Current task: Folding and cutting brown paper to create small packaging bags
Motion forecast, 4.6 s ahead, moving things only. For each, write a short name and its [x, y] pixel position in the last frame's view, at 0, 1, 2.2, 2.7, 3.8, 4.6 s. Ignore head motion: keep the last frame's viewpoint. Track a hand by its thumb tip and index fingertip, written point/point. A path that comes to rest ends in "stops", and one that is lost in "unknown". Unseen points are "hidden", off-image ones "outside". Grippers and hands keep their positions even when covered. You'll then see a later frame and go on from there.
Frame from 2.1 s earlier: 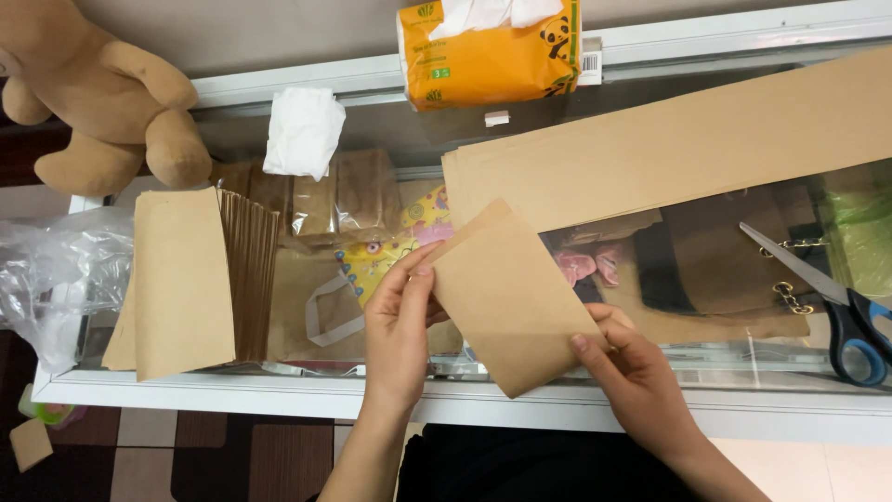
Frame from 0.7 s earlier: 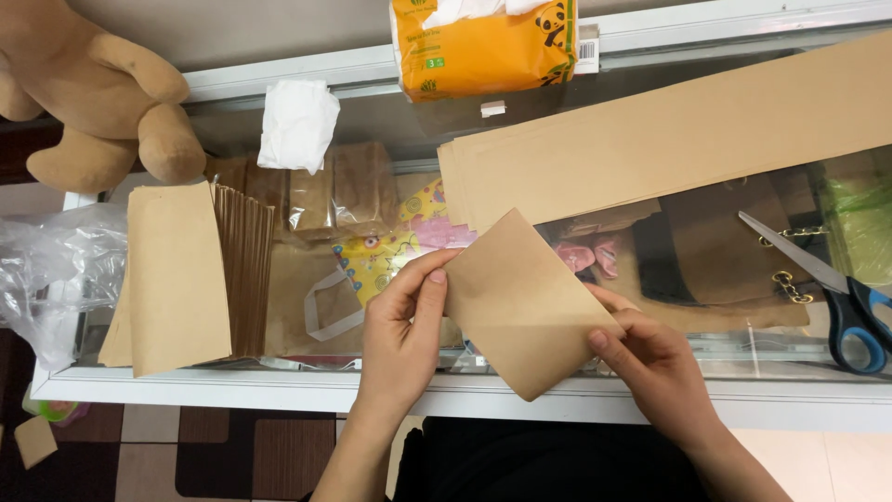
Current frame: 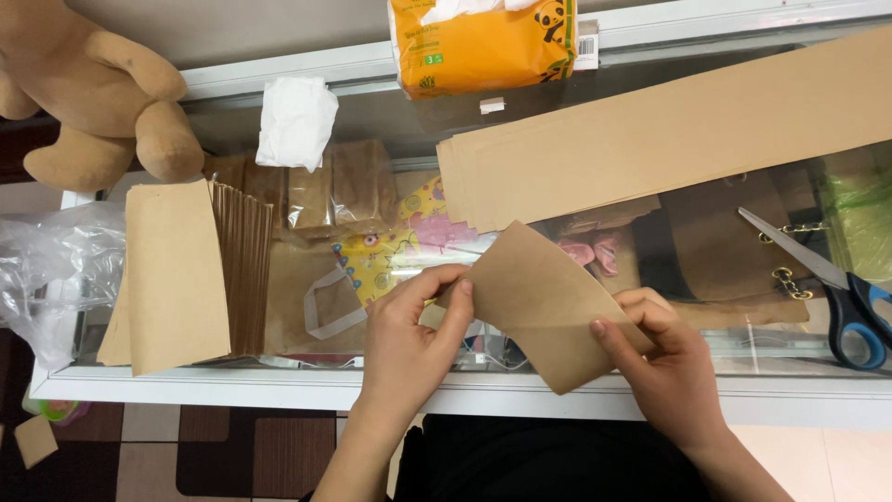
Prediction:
small folded brown paper piece: [551, 307] [561, 276] [540, 284] [545, 286] [522, 277] [574, 274]
left hand: [464, 286]/[473, 282] [470, 286]/[476, 283] [484, 319]/[477, 331] [481, 319]/[475, 328] [583, 289]/[599, 239] [601, 290]/[582, 221]
right hand: [599, 325]/[609, 348] [594, 305]/[632, 260] [556, 294]/[603, 224] [599, 278]/[608, 218] [637, 284]/[617, 255] [650, 365]/[642, 339]

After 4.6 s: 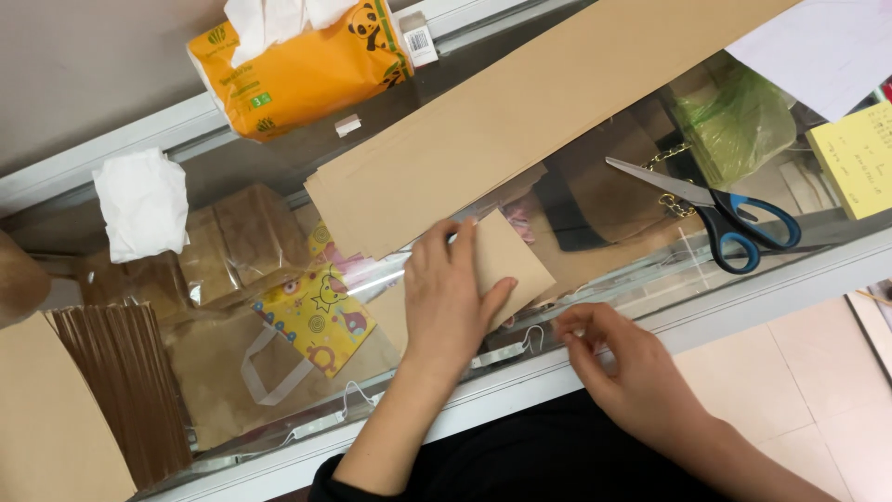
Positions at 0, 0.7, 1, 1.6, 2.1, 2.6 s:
small folded brown paper piece: [481, 276] [491, 318] [518, 342] [559, 359] [574, 311] [540, 346]
left hand: [511, 282]/[470, 223] [514, 294]/[474, 263] [510, 295]/[489, 298] [491, 314]/[497, 312] [535, 273]/[509, 251] [526, 301]/[527, 280]
right hand: [573, 342]/[560, 319] [551, 332]/[526, 315] [575, 336]/[542, 319] [631, 335]/[608, 331] [605, 324]/[600, 298] [540, 340]/[554, 301]

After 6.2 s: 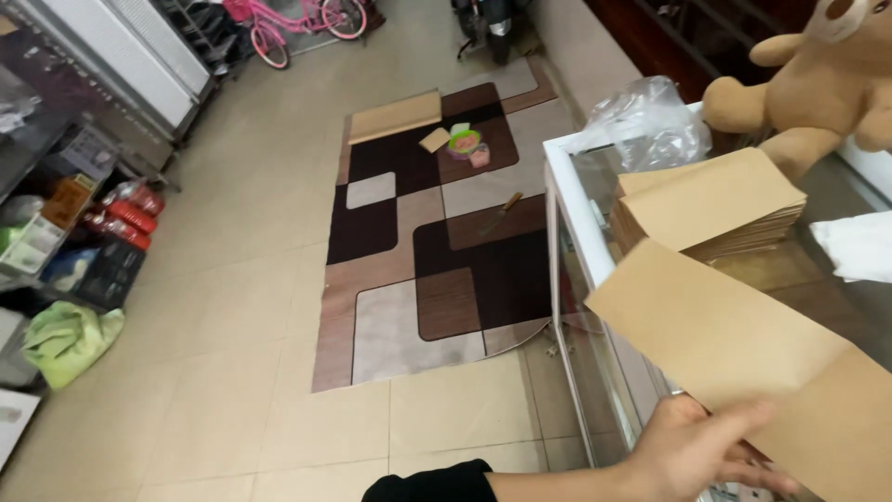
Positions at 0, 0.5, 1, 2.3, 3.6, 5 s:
small folded brown paper piece: [767, 365] [810, 418] outside outside outside outside
left hand: [779, 419]/[793, 442] [818, 441]/[847, 449] outside outside outside outside

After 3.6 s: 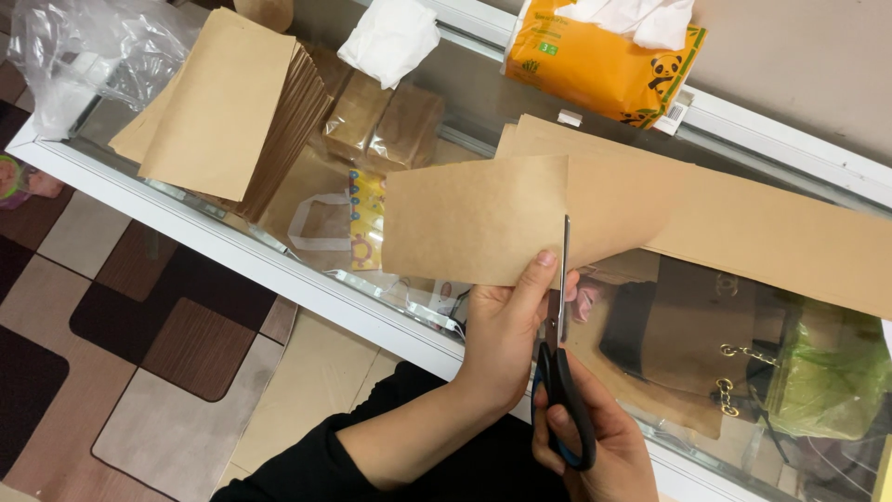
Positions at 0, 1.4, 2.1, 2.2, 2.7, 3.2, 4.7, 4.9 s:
small folded brown paper piece: [523, 216] [512, 247] [435, 224] [454, 246] [496, 287] [484, 295] [237, 101] [236, 99]
black and blue scissors: [557, 342] [587, 325] [685, 335] [689, 341] [677, 316] [698, 341] stops
stack of cut brown paper pieces: [227, 112] [227, 112] [227, 112] [227, 112] [227, 112] [227, 112] [243, 121] [242, 119]
left hand: [550, 252]/[570, 275] [571, 293]/[588, 287] [509, 311]/[514, 305] [503, 329]/[507, 321] [482, 393]/[485, 368] [464, 315]/[467, 298] [254, 93]/[149, 32] [300, 144]/[179, 22]
right hand: [557, 414]/[556, 348] [584, 398]/[570, 342] [677, 381]/[710, 346] [682, 384]/[711, 345] [655, 339]/[674, 304] [495, 313]/[534, 260] [542, 312]/[551, 286] [541, 312]/[548, 285]

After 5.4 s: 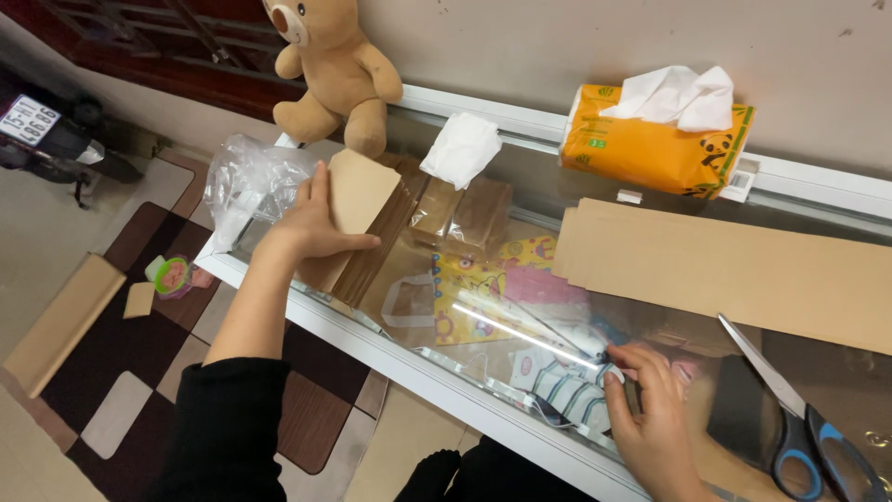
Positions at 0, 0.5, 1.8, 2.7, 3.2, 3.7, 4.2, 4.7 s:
small folded brown paper piece: [348, 206] [343, 207] [418, 214] stops
long brown paper strip: [774, 276] [774, 276] [774, 276] outside [828, 374] [831, 397] outside hidden
stack of cut brown paper pieces: [348, 230] [344, 231] [395, 226] stops
left hand: [376, 245]/[318, 161] [403, 189]/[377, 163] [613, 293]/[612, 303] [547, 330]/[588, 339] [637, 375]/[651, 374] [627, 384]/[638, 382] [607, 404]/[624, 402] [797, 338]/[813, 353]
right hand: [610, 377]/[611, 351] [604, 379]/[600, 361] [844, 453]/[860, 436] [707, 369]/[717, 325] [630, 425]/[597, 398] [648, 415]/[639, 395] [884, 381]/[838, 351] [889, 385]/[859, 348]

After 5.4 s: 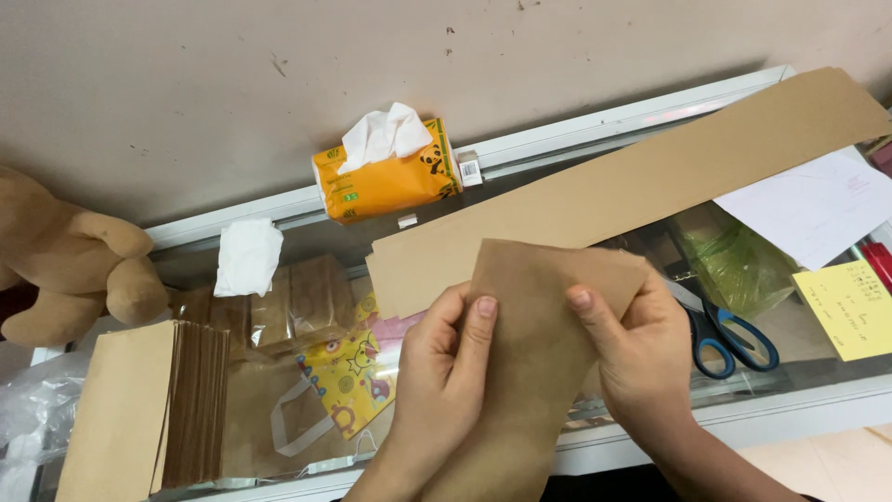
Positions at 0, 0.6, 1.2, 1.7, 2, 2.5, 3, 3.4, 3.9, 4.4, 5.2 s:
long brown paper strip: [523, 365] [522, 361] [522, 361] [511, 358] [508, 358] [511, 362] [513, 362] [495, 383] [491, 374] [448, 372] [459, 371]
left hand: [488, 305]/[510, 298] [476, 299]/[495, 282] [474, 301]/[492, 287] [480, 302]/[495, 280] [480, 304]/[494, 282] [481, 306]/[498, 284] [482, 305]/[498, 283] [507, 316]/[527, 298] [440, 375]/[436, 377] [564, 370]/[551, 321] [373, 386]/[343, 352]
right hand: [583, 289]/[586, 265] [620, 287]/[615, 293] [618, 285]/[610, 288] [611, 284]/[605, 288] [609, 281]/[605, 287] [612, 280]/[608, 286] [612, 281]/[621, 278] [560, 271]/[558, 232] [592, 276]/[606, 297] [565, 310]/[584, 331] [575, 310]/[594, 331]

